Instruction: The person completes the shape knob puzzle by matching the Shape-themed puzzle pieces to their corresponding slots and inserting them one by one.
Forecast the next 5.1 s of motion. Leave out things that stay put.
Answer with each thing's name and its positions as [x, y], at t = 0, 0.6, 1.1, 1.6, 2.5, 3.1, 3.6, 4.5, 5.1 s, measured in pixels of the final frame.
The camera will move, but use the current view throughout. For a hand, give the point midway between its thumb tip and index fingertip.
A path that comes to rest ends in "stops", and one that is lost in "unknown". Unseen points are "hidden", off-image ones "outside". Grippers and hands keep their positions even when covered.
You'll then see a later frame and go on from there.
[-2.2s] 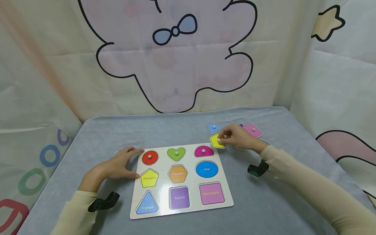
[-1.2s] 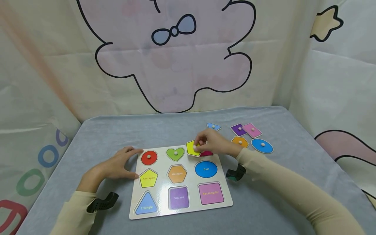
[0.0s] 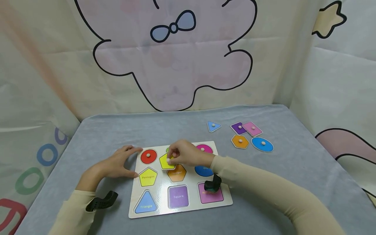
yellow pentagon puzzle piece: [167, 162] [164, 168] [156, 173] [151, 176] stops
right hand: [171, 163] [166, 169] [159, 173] [153, 176] [149, 178] [148, 178] [148, 178] [159, 159] [177, 144]

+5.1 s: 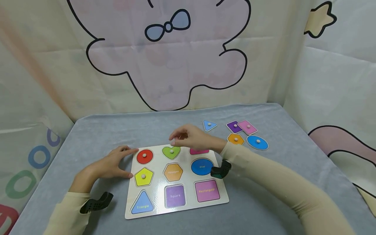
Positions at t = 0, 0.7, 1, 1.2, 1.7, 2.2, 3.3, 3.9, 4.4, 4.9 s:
orange hexagon puzzle piece: [236, 140] [236, 140] [236, 140] [236, 140] [235, 140] [235, 139] [221, 140] [206, 144] [201, 148] [193, 154]
right hand: [173, 144] [211, 132] [227, 135] [234, 136] [239, 140] [238, 140] [224, 142] [209, 145] [203, 148] [195, 156]

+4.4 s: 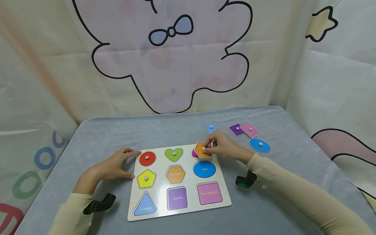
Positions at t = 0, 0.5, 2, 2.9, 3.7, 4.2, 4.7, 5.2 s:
orange hexagon puzzle piece: [203, 150] [196, 156] [174, 174] stops
right hand: [206, 151] [198, 158] [177, 176] [177, 174] [176, 175] [176, 175] [176, 175] [177, 167]

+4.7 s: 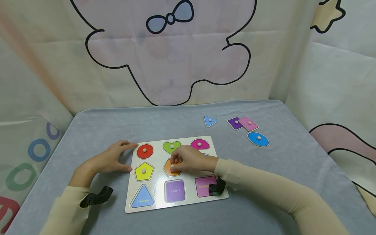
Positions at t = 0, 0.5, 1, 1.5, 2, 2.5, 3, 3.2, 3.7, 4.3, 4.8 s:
right hand: [174, 169] [175, 161] [185, 150] [204, 139] [224, 135] [238, 135] [248, 135] [252, 135] [259, 137] [262, 138] [262, 139]

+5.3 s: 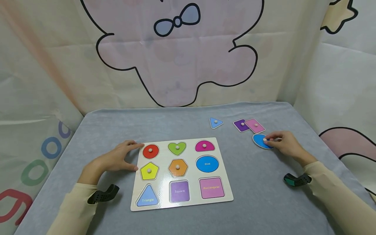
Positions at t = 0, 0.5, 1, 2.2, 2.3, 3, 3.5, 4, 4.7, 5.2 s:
blue oval puzzle piece: [263, 142] [260, 140] [252, 140] [240, 143] [238, 143] [226, 147] [219, 150] [213, 153] [208, 158] [207, 161]
right hand: [268, 140] [265, 140] [258, 140] [245, 143] [243, 144] [231, 148] [223, 150] [218, 153] [213, 159] [210, 162]

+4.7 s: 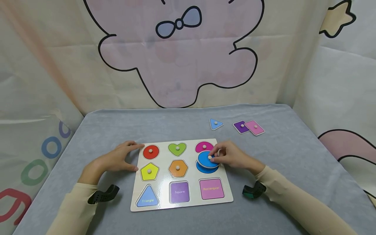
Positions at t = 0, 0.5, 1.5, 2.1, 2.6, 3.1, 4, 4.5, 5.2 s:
right hand: [213, 160] [210, 163] [210, 165] [209, 161] [211, 151] [211, 143] [216, 128] [216, 121] [218, 123]

